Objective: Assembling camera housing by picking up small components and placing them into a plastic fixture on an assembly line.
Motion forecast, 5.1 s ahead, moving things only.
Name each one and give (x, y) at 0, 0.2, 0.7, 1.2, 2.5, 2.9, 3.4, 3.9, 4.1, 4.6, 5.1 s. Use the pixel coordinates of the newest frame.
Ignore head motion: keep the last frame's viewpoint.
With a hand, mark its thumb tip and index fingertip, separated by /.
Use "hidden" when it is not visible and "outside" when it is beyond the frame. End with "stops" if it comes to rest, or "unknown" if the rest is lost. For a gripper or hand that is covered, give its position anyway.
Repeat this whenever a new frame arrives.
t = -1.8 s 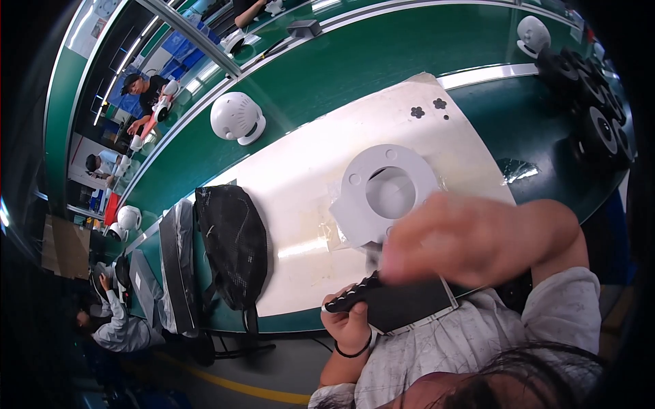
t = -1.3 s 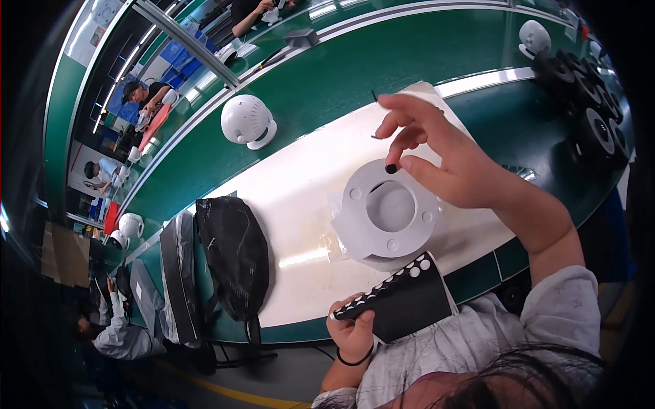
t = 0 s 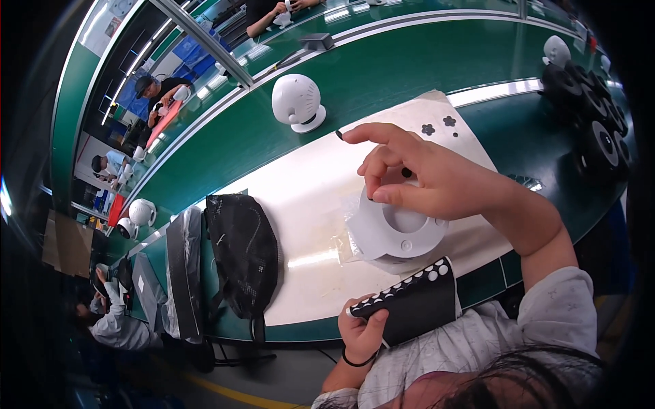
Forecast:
black adhesive pad sheet: (412, 304) (412, 304) (415, 301) (419, 296) (425, 296) (427, 297) (429, 293) (429, 295) (430, 296) (430, 295) (430, 300)
small black round pad: hidden (372, 197) (374, 195) (379, 195) (389, 183) stops
small black round pad: (340, 134) (343, 129) (344, 134) (357, 160) (419, 232) (421, 238) (424, 230) stops
left hand: (380, 311)/(370, 298) (380, 311)/(371, 299) (383, 304)/(375, 300) (386, 300)/(378, 299) (396, 295)/(387, 295) (396, 294)/(389, 293) (398, 294)/(390, 292) (399, 293)/(391, 291) (401, 292)/(391, 290) (397, 293)/(384, 293) (402, 307)/(383, 295)
right hand: (386, 196)/(348, 136) (389, 195)/(349, 134) (392, 191)/(356, 139) (412, 195)/(369, 168) (434, 246)/(436, 229) (437, 249)/(440, 236) (436, 230)/(438, 229) (452, 244)/(448, 231) (453, 240)/(443, 227) (459, 256)/(448, 243) (453, 276)/(454, 270)

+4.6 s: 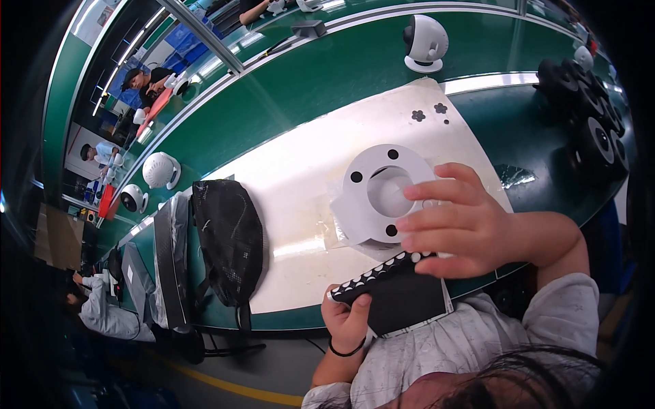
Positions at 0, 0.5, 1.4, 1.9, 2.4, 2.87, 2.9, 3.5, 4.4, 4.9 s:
black adhesive pad sheet: (400, 294) (400, 300) (402, 291) (404, 290) (396, 294) (391, 298) (391, 298) (393, 289) (395, 297) (384, 318)
white round camera housing: (386, 197) (386, 197) (386, 197) (396, 190) (421, 27) (454, 33) stops
white round camera housing: (426, 42) (426, 42) (426, 42) (426, 42) (426, 42) (426, 42) (426, 42) (510, 50) (379, 204) (371, 212)
left hand: (365, 291)/(353, 290) (371, 306)/(352, 292) (364, 303)/(346, 291) (366, 298)/(349, 286) (361, 298)/(343, 281) (358, 303)/(338, 278) (359, 303)/(339, 278) (358, 295)/(338, 271) (358, 298)/(344, 294) (347, 312)/(337, 301)
right hand: (428, 259)/(414, 245) (421, 278)/(421, 273) (439, 224)/(437, 209) (402, 184)/(390, 173) (392, 75)/(394, 71) (456, 63)/(459, 65) (466, 60)/(471, 62) (494, 67)/(496, 60) (377, 178)/(359, 165) (388, 300)/(364, 291)

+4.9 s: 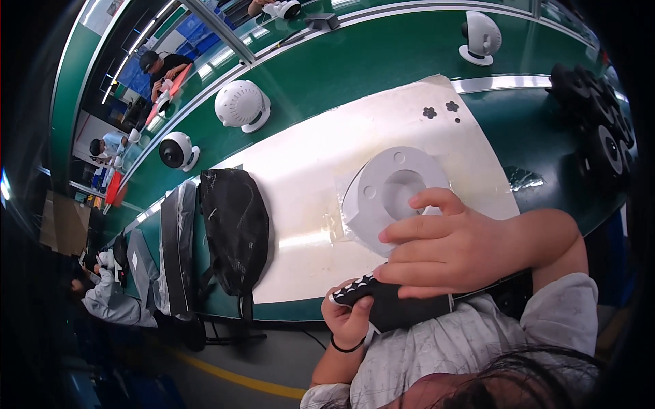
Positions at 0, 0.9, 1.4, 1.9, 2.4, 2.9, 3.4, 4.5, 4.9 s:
black adhesive pad sheet: (401, 305) (376, 314) (347, 324) (315, 315) (334, 326) (321, 328) (312, 327) (299, 333) (296, 331)
left hand: (365, 298)/(355, 287) (341, 309)/(335, 294) (328, 313)/(323, 305) (317, 315)/(311, 304) (299, 328)/(296, 311) (287, 328)/(285, 312) (280, 324)/(277, 311) (269, 323)/(269, 313) (265, 323)/(265, 313)
right hand: (411, 284)/(390, 273) (375, 295)/(361, 298) (345, 332)/(313, 346) (325, 349)/(297, 362) (318, 216)/(262, 176) (304, 261)/(224, 255) (254, 254)/(214, 224) (285, 305)/(282, 296) (288, 304)/(278, 298)

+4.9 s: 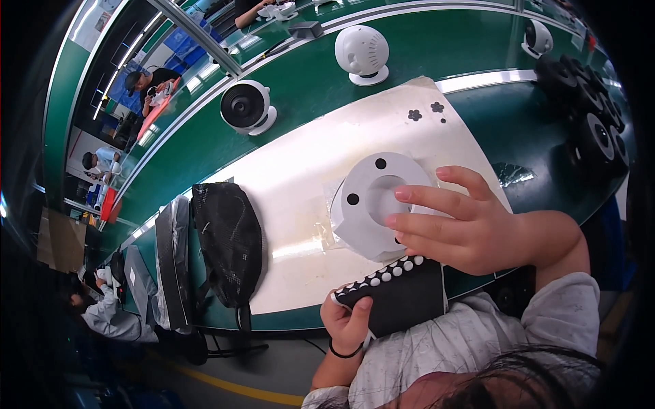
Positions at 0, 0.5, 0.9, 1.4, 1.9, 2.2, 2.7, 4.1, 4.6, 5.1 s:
black adhesive pad sheet: (400, 297) (395, 319) (399, 295) (397, 294) (395, 294) (392, 294) (388, 295) (395, 287) (382, 309) (372, 298)
white round camera housing: (384, 206) (384, 206) (384, 206) (384, 206) (369, 184) (353, 73) (382, 68) stops
left hand: (364, 296)/(357, 287) (367, 298)/(363, 291) (366, 298)/(358, 290) (363, 298)/(357, 288) (363, 299)/(356, 290) (361, 302)/(355, 294) (361, 309)/(353, 295) (365, 293)/(359, 286) (376, 295)/(369, 291) (357, 298)/(354, 287)
right hand: (419, 247)/(416, 238) (381, 293)/(377, 288) (426, 206)/(429, 200) (429, 230)/(422, 206) (405, 164)/(397, 170) (367, 93)/(368, 88) (381, 87)/(392, 81) (396, 185)/(389, 158) (377, 301)/(369, 297) (398, 308)/(381, 310)

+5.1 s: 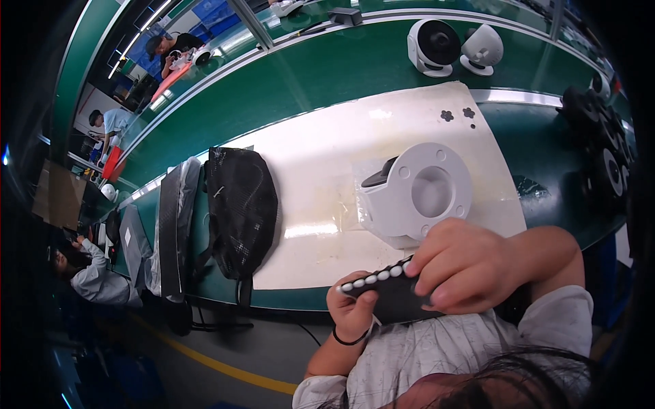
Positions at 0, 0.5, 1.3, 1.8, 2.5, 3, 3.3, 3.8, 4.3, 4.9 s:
black adhesive pad sheet: (394, 294) (410, 288) (407, 290) (417, 282) (419, 282) (420, 282) (421, 281) (422, 283) (419, 286) (418, 290)
left hand: (378, 292)/(374, 280) (390, 302)/(370, 273) (384, 293)/(375, 281) (388, 294)/(380, 282) (391, 292)/(384, 282) (393, 291)/(386, 281) (394, 289)/(389, 281) (395, 286)/(390, 279) (395, 283)/(388, 273) (393, 290)/(386, 283)
right hand: (433, 308)/(421, 309) (427, 272)/(422, 242) (464, 274)/(426, 269) (465, 164)/(447, 101) (464, 170)/(457, 102) (432, 180)/(409, 139) (446, 195)/(418, 179) (444, 234)/(443, 232) (446, 266)/(453, 237) (458, 262)/(459, 257)

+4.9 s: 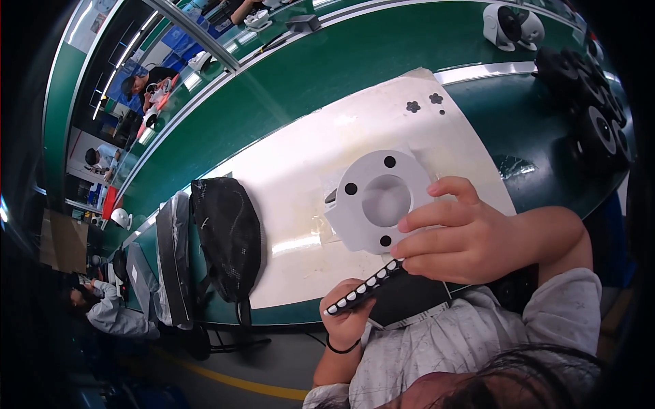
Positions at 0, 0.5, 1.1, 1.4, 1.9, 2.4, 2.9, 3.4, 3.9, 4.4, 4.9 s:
black adhesive pad sheet: (397, 294) (399, 287) (400, 285) (401, 285) (401, 285) (396, 282) (383, 223) (373, 214) (365, 213) (364, 209) (367, 207)
white round camera housing: (379, 202) (379, 202) (379, 202) (380, 199) (415, 42) (428, 33) (450, 24) stops
left hand: (371, 297)/(363, 291) (369, 295)/(360, 287) (371, 295)/(359, 283) (369, 294)/(357, 282) (371, 293)/(361, 279) (367, 292)/(346, 272) (360, 203)/(344, 185) (346, 186)/(329, 163) (324, 194)/(311, 156) (331, 190)/(316, 159) (338, 192)/(308, 158)
right hand: (423, 267)/(423, 263) (437, 216)/(436, 211) (454, 232)/(435, 212) (420, 174)/(404, 159) (412, 61)/(412, 56) (421, 67)/(427, 66) (410, 79)/(405, 72) (396, 99)/(390, 94) (400, 98)/(396, 94) (403, 91)/(400, 86) (405, 95)/(398, 88)

